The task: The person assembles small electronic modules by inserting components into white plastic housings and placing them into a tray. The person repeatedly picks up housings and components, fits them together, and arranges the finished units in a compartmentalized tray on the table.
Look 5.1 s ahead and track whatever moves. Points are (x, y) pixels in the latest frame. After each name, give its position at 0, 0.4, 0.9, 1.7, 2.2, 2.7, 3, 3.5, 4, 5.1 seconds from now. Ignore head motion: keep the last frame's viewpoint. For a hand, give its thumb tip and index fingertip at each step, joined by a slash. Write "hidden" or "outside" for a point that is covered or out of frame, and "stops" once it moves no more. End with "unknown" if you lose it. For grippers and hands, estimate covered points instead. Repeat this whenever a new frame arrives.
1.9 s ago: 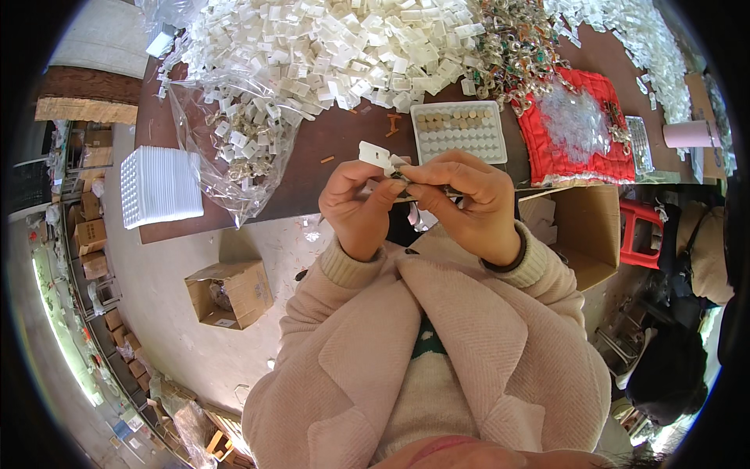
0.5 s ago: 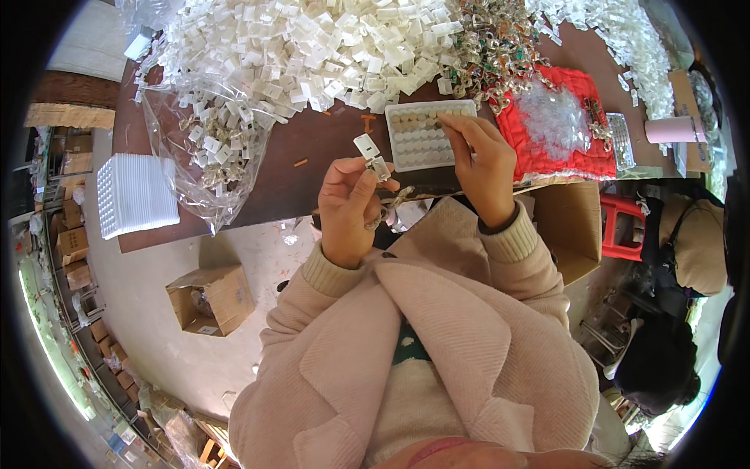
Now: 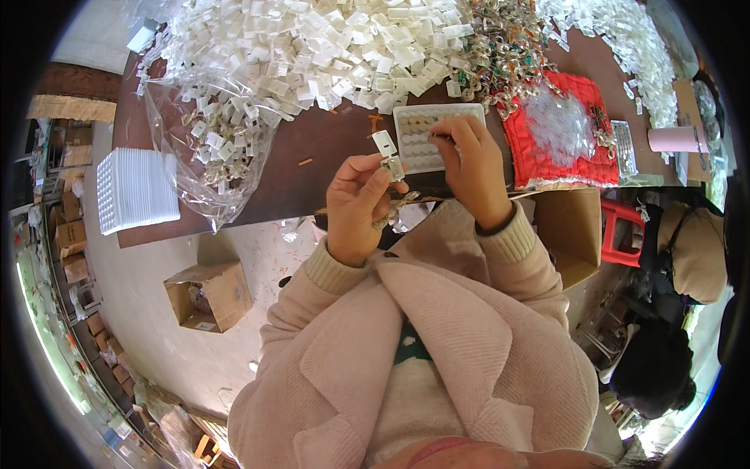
white hinged plastic housing: (389, 154) (394, 157) (393, 152) (392, 157) (392, 160) (396, 179) (389, 178) (392, 184) (429, 190) (429, 197)
coiled LED wire with circuit board: (400, 203) (400, 211) (399, 211) (397, 213) (396, 221) (405, 221) (394, 219) (402, 228) (430, 220) (431, 228)
left hand: (379, 173)/(378, 159) (386, 179)/(388, 163) (385, 172)/(388, 163) (381, 177)/(387, 166) (379, 177)/(385, 167) (378, 176)/(389, 169) (373, 177)/(387, 162) (378, 175)/(386, 180) (416, 186)/(419, 189) (415, 198)/(417, 186)
right hand: (439, 143)/(434, 129) (413, 180)/(410, 162) (420, 170)/(412, 157) (411, 171)/(407, 163) (405, 198)/(403, 174) (406, 184)/(407, 167) (403, 193)/(398, 182) (411, 203)/(409, 189) (532, 155)/(531, 145) (444, 194)/(445, 184)

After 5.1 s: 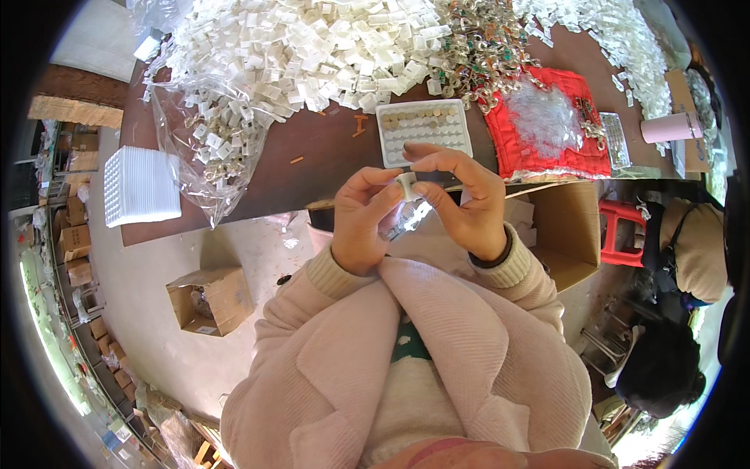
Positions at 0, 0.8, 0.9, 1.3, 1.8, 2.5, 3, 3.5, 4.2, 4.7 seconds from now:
white hinged plastic housing: (407, 185) (383, 180) (384, 182) (374, 186) hidden hidden hidden hidden hidden hidden
white hinged plastic housing: hidden hidden hidden hidden hidden hidden hidden (392, 176) (385, 165) (369, 161)
coiled LED wire with circuit board: (410, 216) (385, 216) (387, 215) (386, 213) hidden hidden hidden hidden hidden hidden
coiled LED wire with circuit board: hidden (468, 98) (465, 99) (490, 81) (403, 164) (409, 161) (407, 160) (413, 168) (421, 166) (403, 153)
left hand: (393, 187)/(396, 176) (375, 166)/(389, 161) (378, 168)/(389, 167) (382, 175)/(384, 174) (392, 166)/(392, 156) (330, 94)/(323, 87) (332, 87)/(325, 83) (385, 166)/(381, 165) (376, 158)/(377, 152) (387, 180)/(383, 151)
right hand: (422, 182)/(421, 172) (472, 87)/(477, 84) (467, 87)/(478, 81) (489, 78)/(491, 64) (417, 176)/(401, 152) (416, 163)/(412, 149) (416, 162)/(411, 149) (425, 167)/(420, 160) (421, 170)/(418, 155) (407, 167)/(408, 147)

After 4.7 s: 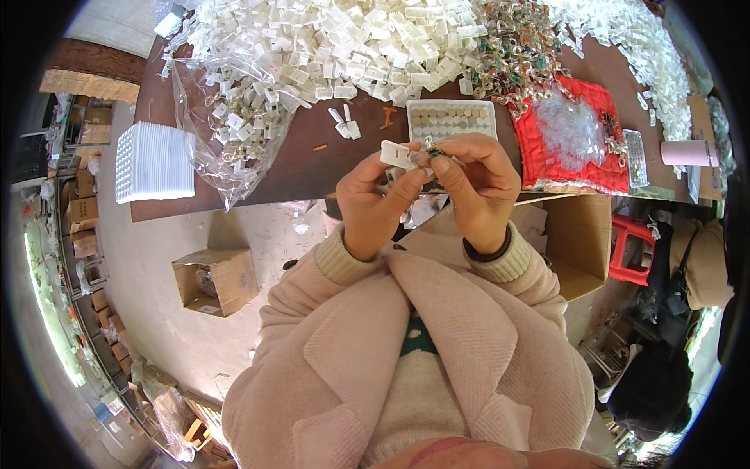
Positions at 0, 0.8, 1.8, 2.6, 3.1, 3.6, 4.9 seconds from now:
coiled LED wire with circuit board: (436, 152) (414, 174) (417, 168) (409, 195) (407, 196) (405, 194) (412, 200)
left hand: (416, 177)/(414, 147) (406, 181)/(390, 153) (392, 176)/(374, 167) (385, 169)/(380, 156) (378, 167)/(381, 156) (377, 164)/(380, 152) (393, 167)/(395, 154)
right hand: (438, 166)/(442, 147) (423, 184)/(417, 163) (419, 173)/(427, 149) (442, 174)/(437, 155) (463, 131)/(464, 119) (450, 116)/(444, 106) (422, 161)/(411, 145)

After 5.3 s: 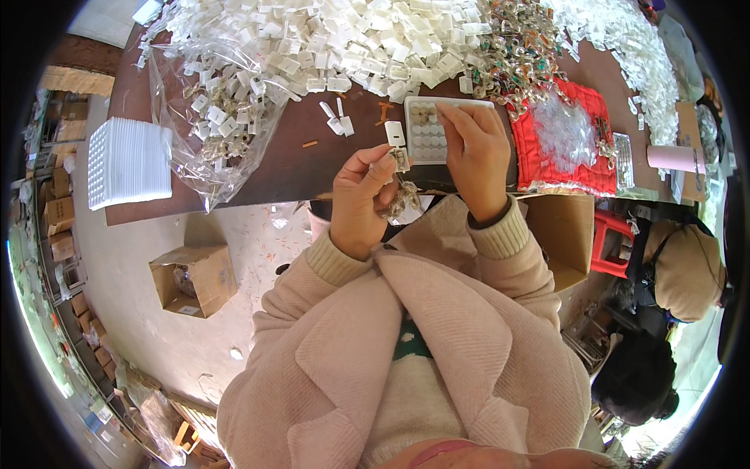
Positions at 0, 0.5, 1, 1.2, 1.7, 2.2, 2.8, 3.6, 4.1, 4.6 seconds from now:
white hinged plastic housing: (397, 144) (400, 144) (399, 149) (397, 147) (404, 170) (396, 165) (425, 177) (425, 180) (439, 186) (437, 194)
coiled LED wire with circuit board: (404, 198) (407, 200) (403, 209) (403, 212) (415, 217) (408, 218) (429, 223) (425, 226) (437, 231) (436, 234)
left hand: (384, 160)/(387, 146) (386, 162)/(389, 150) (386, 167)/(389, 154) (385, 169)/(389, 155) (385, 166)/(397, 154) (378, 160)/(390, 151) (409, 172)/(417, 166) (408, 175)/(417, 164) (422, 183)/(426, 171) (425, 194)/(425, 180)
right hand: (444, 125)/(439, 111) (423, 152)/(423, 143) (417, 182)/(413, 165) (416, 187)/(414, 164) (417, 183)/(417, 167) (413, 176)/(408, 168) (537, 166)/(542, 157) (538, 164)/(540, 160) (483, 184)/(487, 176) (455, 196)/(459, 187)

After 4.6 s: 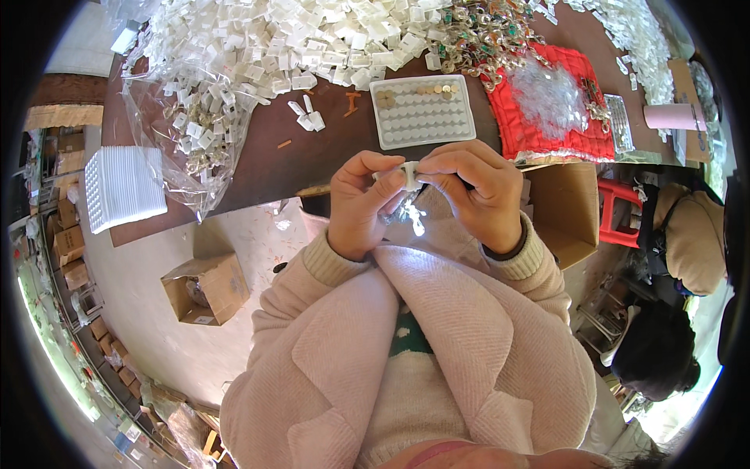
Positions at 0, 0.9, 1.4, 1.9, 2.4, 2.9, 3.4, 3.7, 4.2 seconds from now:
white hinged plastic housing: (409, 176) (300, 145) hidden hidden hidden hidden hidden hidden hidden
white hinged plastic housing: (313, 115) (313, 115) (313, 115) (312, 118) (311, 115) (315, 113) (307, 113) (295, 118) (356, 143)
white hinged plastic housing: (301, 117) (301, 117) (301, 117) (308, 116) (308, 111) (300, 115) (280, 113) (319, 147) (319, 147)
coiled LED wire with circuit board: (412, 217) (310, 176) hidden hidden hidden hidden hidden hidden hidden
coiled LED wire with circuit board: hidden hidden hidden hidden hidden hidden (527, 8) (523, 30) (395, 142)
left hand: (396, 177)/(396, 163) (290, 150)/(282, 135) (307, 126)/(289, 113) (312, 129)/(299, 117) (311, 129)/(296, 112) (317, 130)/(301, 120) (297, 126)/(288, 121) (308, 128)/(297, 120) (366, 165)/(356, 142)
right hand: (428, 176)/(429, 165) (424, 168)/(425, 151) (617, 330)/(446, 332) (700, 310)/(524, 373) (660, 289)/(464, 447) (499, 54)/(500, 42) (524, 12)/(525, 4) (524, 26)/(525, 19) (398, 153)/(405, 121)

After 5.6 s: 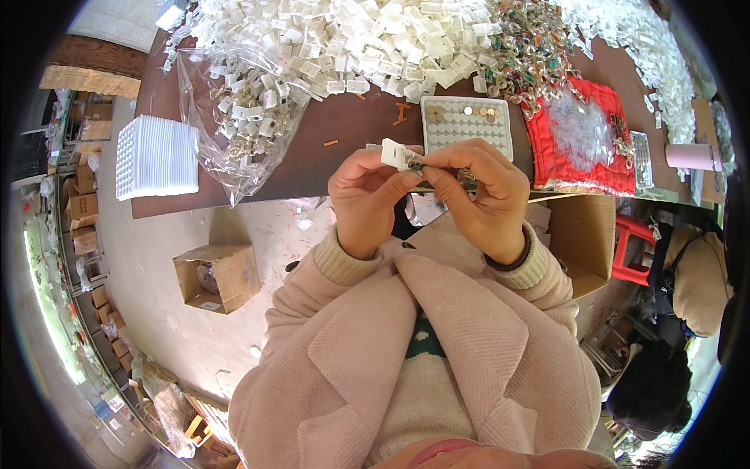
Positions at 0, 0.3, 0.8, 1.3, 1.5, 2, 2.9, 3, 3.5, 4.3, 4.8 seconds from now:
white hinged plastic housing: (397, 156) (394, 156) (392, 153) (387, 150) (381, 150) (386, 149) (400, 141) (401, 140) (398, 138) (391, 136) (404, 140)
coiled LED wire with circuit board: (457, 177) (456, 183) (451, 187) (448, 181) (441, 182) (445, 167) (424, 184) (424, 184) (423, 181) (414, 178) (416, 194)
left hand: (410, 179)/(397, 155) (405, 184)/(388, 165) (399, 180)/(383, 167) (398, 177)/(374, 163) (392, 173)/(367, 161) (394, 175)/(372, 161) (391, 157)/(390, 145) (390, 156)/(391, 146) (388, 155)/(387, 143) (381, 152)/(381, 141) (390, 160)/(393, 148)
right hand: (434, 173)/(433, 159) (430, 186)/(422, 169) (422, 192)/(414, 172) (417, 184)/(424, 165) (414, 187)/(423, 168) (426, 171)/(436, 157) (466, 125)/(461, 110) (455, 122)/(448, 108) (439, 124)/(434, 115) (443, 117)/(438, 105) (425, 153)/(407, 139)

